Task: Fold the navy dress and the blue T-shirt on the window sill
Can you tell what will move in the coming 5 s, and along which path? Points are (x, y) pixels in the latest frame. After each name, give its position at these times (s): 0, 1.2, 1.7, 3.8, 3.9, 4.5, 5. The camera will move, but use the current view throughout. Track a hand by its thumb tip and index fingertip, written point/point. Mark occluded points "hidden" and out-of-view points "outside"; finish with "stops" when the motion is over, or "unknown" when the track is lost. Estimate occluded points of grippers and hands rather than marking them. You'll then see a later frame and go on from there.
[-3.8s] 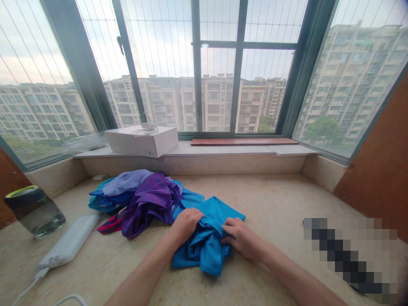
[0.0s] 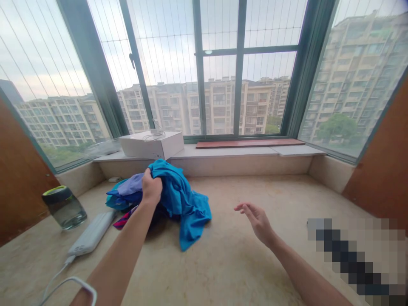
blue T-shirt: hidden (158, 188) (158, 188) hidden (202, 224) (233, 256) (224, 224)
right hand: (243, 206)/(236, 210) (236, 213)/(233, 217) (237, 215)/(234, 221) unknown

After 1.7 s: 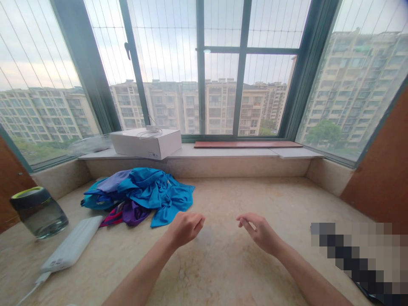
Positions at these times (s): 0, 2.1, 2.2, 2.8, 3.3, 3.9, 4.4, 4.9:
blue T-shirt: (156, 190) hidden (206, 231) (241, 267) (229, 230) (219, 229) (223, 220) (235, 269)
left hand: (202, 219)/(197, 228) (231, 238)/(238, 228) (222, 229)/(227, 213) (232, 250)/(241, 234) (177, 200)/(183, 195) (174, 273)/(181, 254) (174, 240)/(177, 240) (211, 241)/(215, 228)

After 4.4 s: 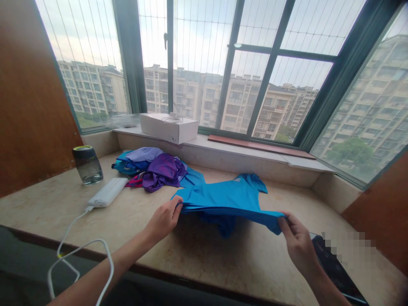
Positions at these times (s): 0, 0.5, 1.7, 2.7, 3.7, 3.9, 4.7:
blue T-shirt: (223, 201) (225, 239) (233, 244) (236, 245) (233, 244) (228, 242) (214, 234)
left hand: (182, 205)/(184, 206) (211, 213)/(216, 205) (227, 221)/(227, 216) (227, 222)/(239, 210) (236, 210)/(238, 210) (224, 193)/(220, 199) (189, 181)/(190, 175)
right hand: (279, 218)/(272, 218) (247, 228)/(244, 223) (243, 216)/(237, 210) (254, 187)/(250, 188) (256, 188)/(245, 191) (261, 187)/(251, 188) (233, 207)/(235, 199)

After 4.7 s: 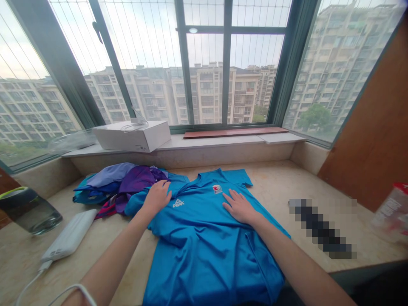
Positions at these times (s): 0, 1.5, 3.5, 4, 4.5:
blue T-shirt: (210, 236) (209, 207) hidden (207, 229) (207, 229)
left hand: (170, 191)/(170, 184) (193, 174)/(192, 168) unknown
right hand: (222, 204)/(223, 194) (216, 170)/(219, 166) unknown

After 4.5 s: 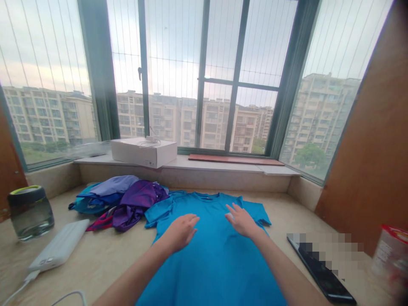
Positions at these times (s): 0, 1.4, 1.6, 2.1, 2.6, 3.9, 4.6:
right hand: (227, 220)/(228, 210) (230, 213)/(229, 203) (231, 216)/(234, 209) (234, 207)/(232, 208) (228, 213)/(231, 207) unknown

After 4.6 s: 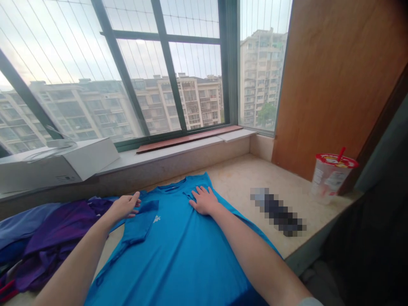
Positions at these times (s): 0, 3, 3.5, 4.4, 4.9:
blue T-shirt: (178, 242) hidden hidden (173, 249) (168, 243)

